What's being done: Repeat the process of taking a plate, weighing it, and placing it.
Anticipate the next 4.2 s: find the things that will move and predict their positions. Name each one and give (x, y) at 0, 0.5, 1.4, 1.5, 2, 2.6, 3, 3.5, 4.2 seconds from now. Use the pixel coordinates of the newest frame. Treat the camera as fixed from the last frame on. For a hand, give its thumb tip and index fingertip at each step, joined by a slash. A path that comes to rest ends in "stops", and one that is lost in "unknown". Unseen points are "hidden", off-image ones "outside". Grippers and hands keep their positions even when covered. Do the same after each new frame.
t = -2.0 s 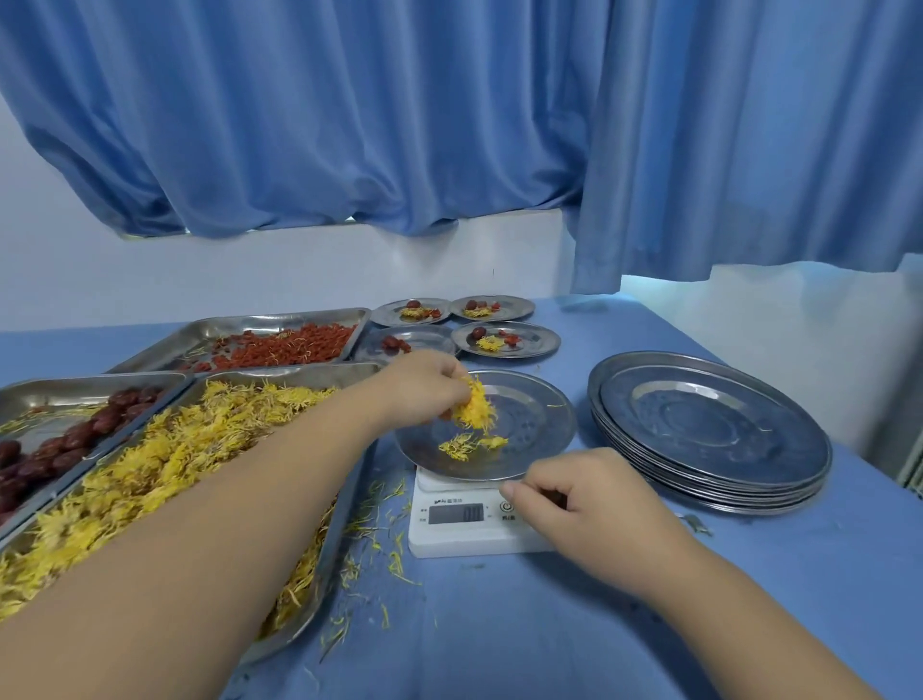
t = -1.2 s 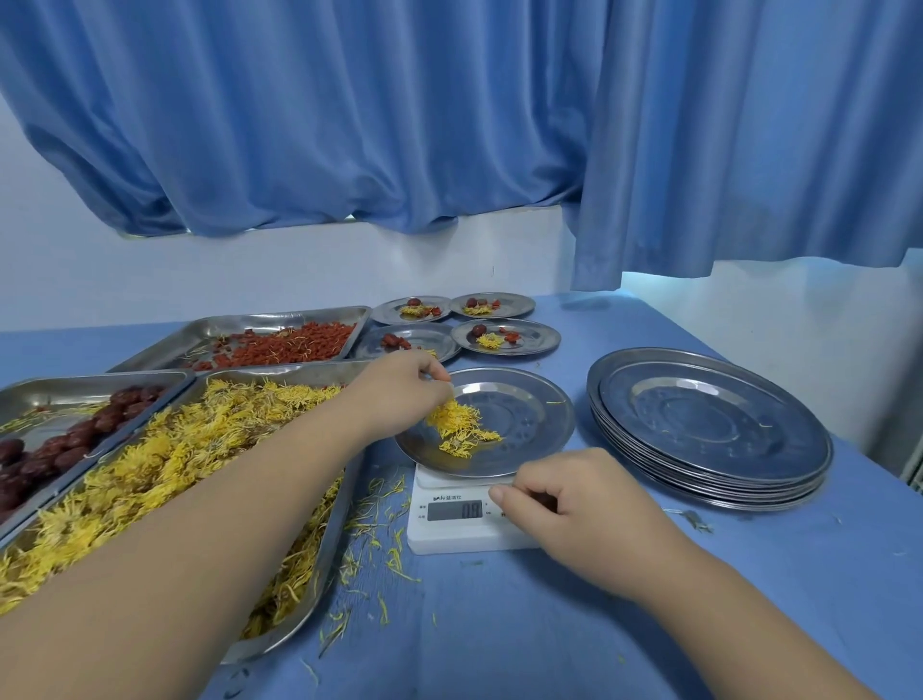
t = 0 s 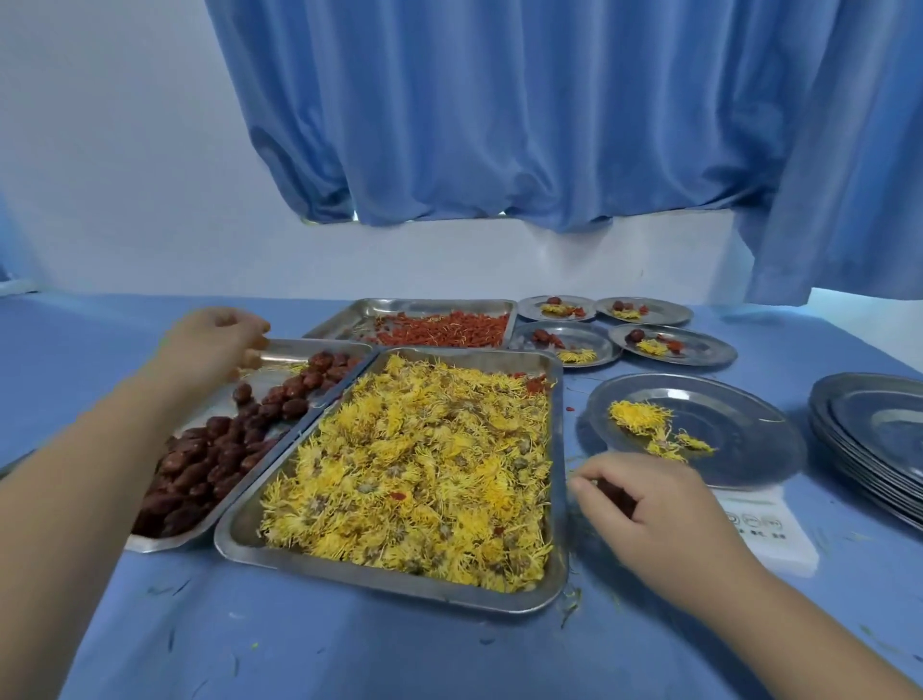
dark red date: hidden (298, 401) (549, 378) (594, 390) (647, 427) stops
left hand: (264, 327)/(273, 335) (282, 408)/(309, 398) (558, 388)/(573, 370) (598, 399)/(622, 386) (663, 405)/(678, 389) (470, 337)/(478, 327) (455, 332)/(457, 331) (480, 344)/(502, 357) (463, 345)/(480, 356)
right hand: (575, 483)/(573, 503) (553, 493)/(555, 513) (740, 374)/(716, 422) (782, 367)/(746, 405) (785, 367)/(752, 407) (663, 304)/(652, 321) (620, 315)/(623, 337) (629, 312)/(632, 333) (639, 303)/(642, 326)

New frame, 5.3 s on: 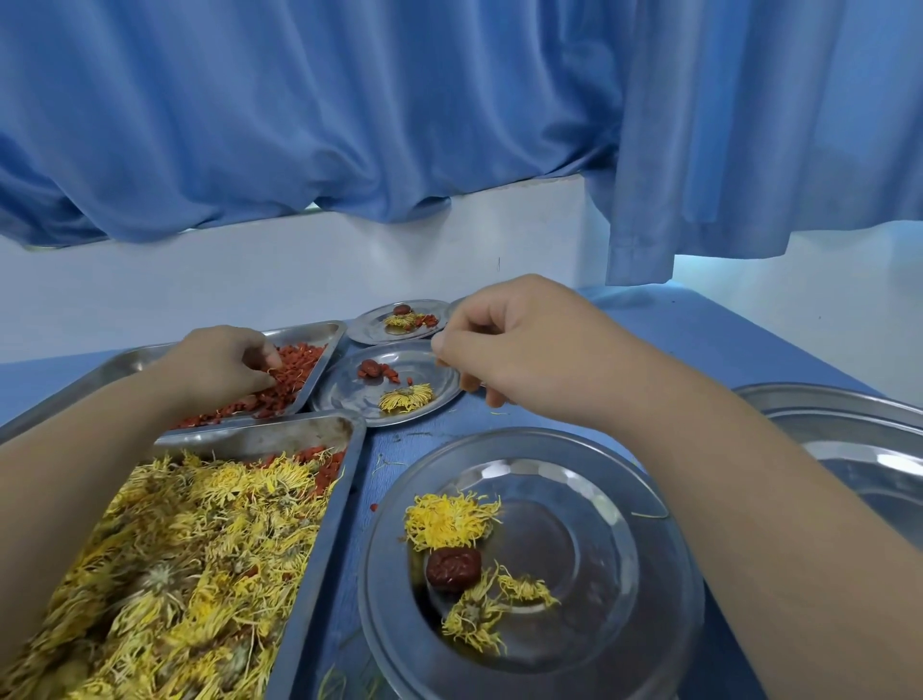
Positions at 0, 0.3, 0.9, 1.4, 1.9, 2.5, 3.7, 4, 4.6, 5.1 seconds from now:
pinch of red goji berries: (265, 361) (260, 382) (353, 395) (567, 457) (559, 523) stops
left hand: (268, 378)/(275, 370) (253, 385)/(271, 380) (353, 387)/(366, 376) (557, 449)/(590, 456) (564, 450)/(590, 453) (559, 449)/(555, 467) (552, 441)/(562, 430) (559, 473)/(562, 435) (534, 478)/(562, 442) (567, 467)/(578, 429)
right hand: (433, 333)/(453, 371) (443, 338)/(459, 375) (478, 290)/(484, 325) (537, 259)/(537, 294) (698, 315)/(722, 387) (721, 621)/outside (701, 662)/outside (693, 674)/outside (694, 679)/outside (687, 682)/outside

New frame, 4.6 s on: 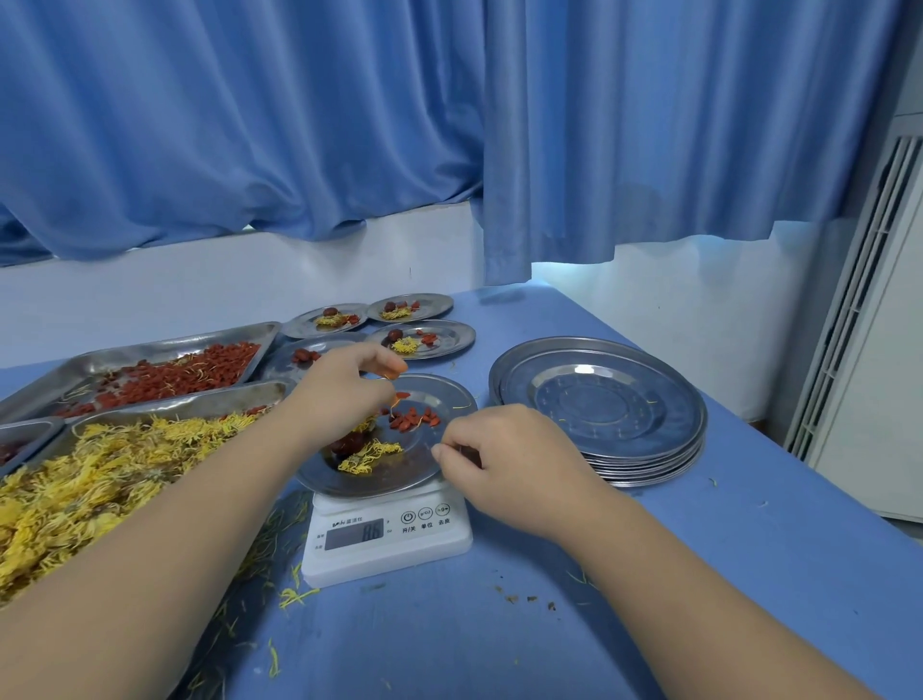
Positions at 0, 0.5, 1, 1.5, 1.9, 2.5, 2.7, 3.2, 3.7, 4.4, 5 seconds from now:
round steel plate: (388, 434) (388, 434) (388, 434) (388, 434) (388, 434) (388, 434) (388, 434) (388, 434) (383, 434) (432, 314) (534, 294)
yellow dried chrysanthemum: (362, 426) (362, 426) (362, 426) (362, 426) (362, 426) (362, 426) (362, 426) (362, 426) (362, 426) (398, 304) (510, 290)
dark red date: (350, 443) (350, 443) (350, 443) (350, 443) (350, 443) (350, 443) (350, 443) (350, 443) (350, 443) (396, 319) (508, 296)
pinch of red goji berries: (414, 420) (414, 420) (414, 420) (414, 420) (414, 420) (414, 420) (414, 420) (414, 420) (414, 420) (457, 309) (551, 295)
left hand: (394, 390)/(408, 367) (406, 378)/(410, 356) (408, 385)/(415, 367) (403, 378)/(414, 358) (394, 385)/(413, 358) (415, 386)/(423, 362) (410, 365)/(418, 355) (252, 369)/(282, 368) (240, 409)/(249, 396) (312, 272)/(315, 256) (356, 262)/(358, 248)
right hand: (436, 441)/(460, 469) (433, 442)/(455, 467) (434, 445)/(456, 468) (431, 446)/(456, 471) (430, 448)/(454, 473) (431, 451)/(466, 478) (431, 449)/(460, 475) (437, 454)/(450, 464) (447, 445)/(462, 452) (500, 329)/(501, 320) (568, 305)/(568, 294)

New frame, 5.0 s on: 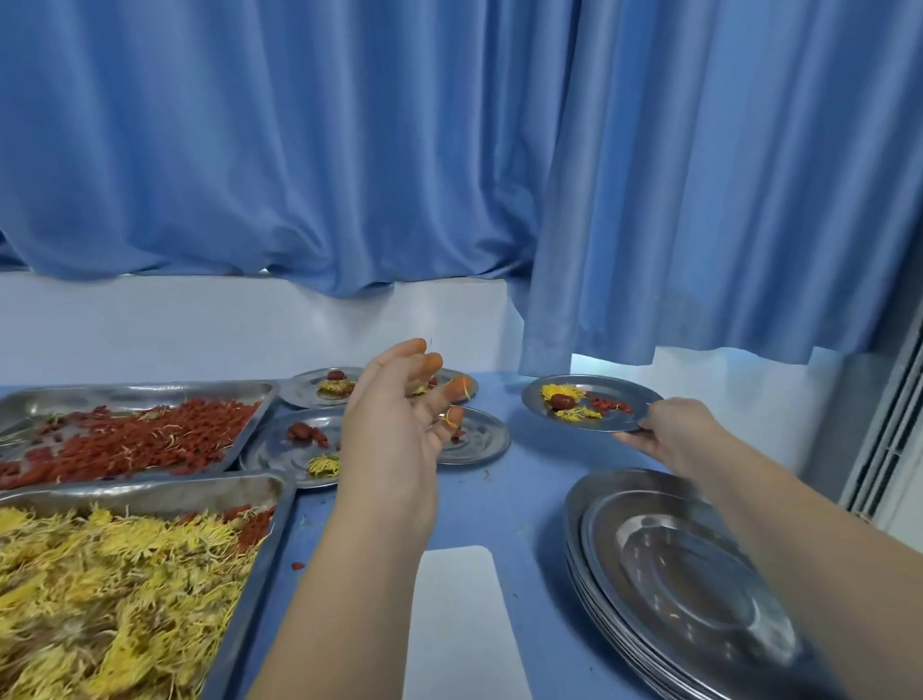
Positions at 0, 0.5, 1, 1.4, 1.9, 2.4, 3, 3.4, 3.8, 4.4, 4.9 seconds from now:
round steel plate: (593, 403) (543, 407) (530, 403) (525, 398) (512, 382) (519, 390) stops
round steel plate: (707, 585) (707, 585) (707, 585) (707, 585) (707, 585) (707, 585) (707, 585) (707, 585) (683, 557) (692, 558) (688, 563)
yellow dried chrysanthemum: (561, 391) (524, 402) (515, 395) (511, 392) (500, 374) (504, 381) stops
dark red date: (562, 401) (520, 407) (509, 401) (504, 396) (494, 380) (495, 383) stops
pinch of red goji berries: (609, 406) (559, 409) (551, 408) (542, 403) (525, 385) (536, 394) stops
left hand: (425, 359)/(430, 341) (426, 384)/(432, 368) (435, 384)/(443, 371) (435, 394)/(440, 379) (457, 404)/(454, 396) (493, 390)/(496, 386) (510, 464)/(534, 463) (289, 608)/(316, 605) (165, 614)/(191, 599) (195, 626)/(224, 616) (211, 635)/(238, 620)
right hand: (636, 424)/(632, 408) (562, 407)/(563, 400) (546, 384)/(550, 390) (535, 378)/(542, 387) (507, 354)/(531, 364) (529, 354)/(526, 359) (651, 581)/(643, 557) (752, 685)/(729, 685) (716, 652)/(724, 645) (805, 660)/(778, 689) (700, 669)/(695, 652)

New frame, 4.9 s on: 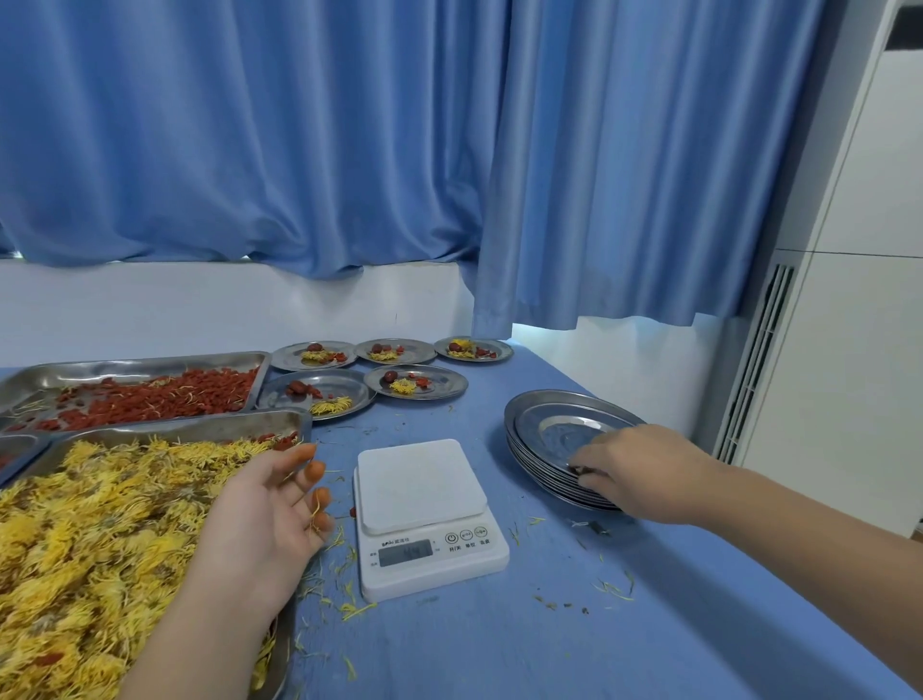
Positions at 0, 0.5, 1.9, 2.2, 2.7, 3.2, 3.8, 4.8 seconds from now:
round steel plate: (581, 436) (585, 440) (584, 420) (573, 415) (420, 464) stops
left hand: (308, 456)/(323, 447) (307, 454)/(321, 447) (303, 456)/(312, 449) (302, 454)/(312, 447) (268, 444)/(285, 435) (284, 441)/(298, 436) (293, 451)/(310, 447) (322, 453)/(335, 452)
right hand: (577, 470)/(577, 469) (591, 462)/(596, 462) (605, 440)/(579, 420) (612, 449)/(599, 445) (498, 504)/(476, 503) (455, 524)/(463, 514) (481, 567)/(478, 532) (464, 525)/(498, 551)

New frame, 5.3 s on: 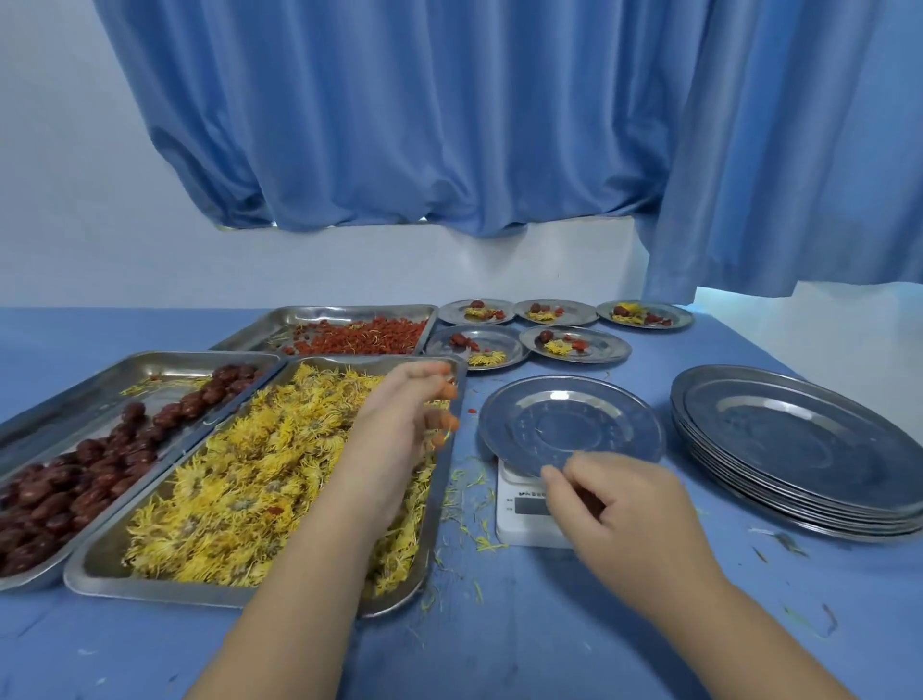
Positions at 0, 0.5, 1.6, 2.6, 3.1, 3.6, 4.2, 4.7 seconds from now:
yellow dried chrysanthemum: hidden hidden (378, 358) (379, 368) (489, 380) (574, 422) (560, 426) (560, 426)
left hand: (438, 375)/(453, 368) (357, 340)/(364, 347) (383, 346)/(385, 353) (377, 341)/(393, 345) (483, 355)/(497, 357) (561, 408)/(576, 399) (508, 394)/(523, 390) (275, 374)/(289, 374)
right hand: (552, 468)/(601, 512) (527, 468)/(576, 509) (533, 456)/(587, 491) (557, 446)/(609, 487) (580, 423)/(624, 473) (633, 403)/(668, 459) (598, 421)/(643, 476) (434, 418)/(454, 462)

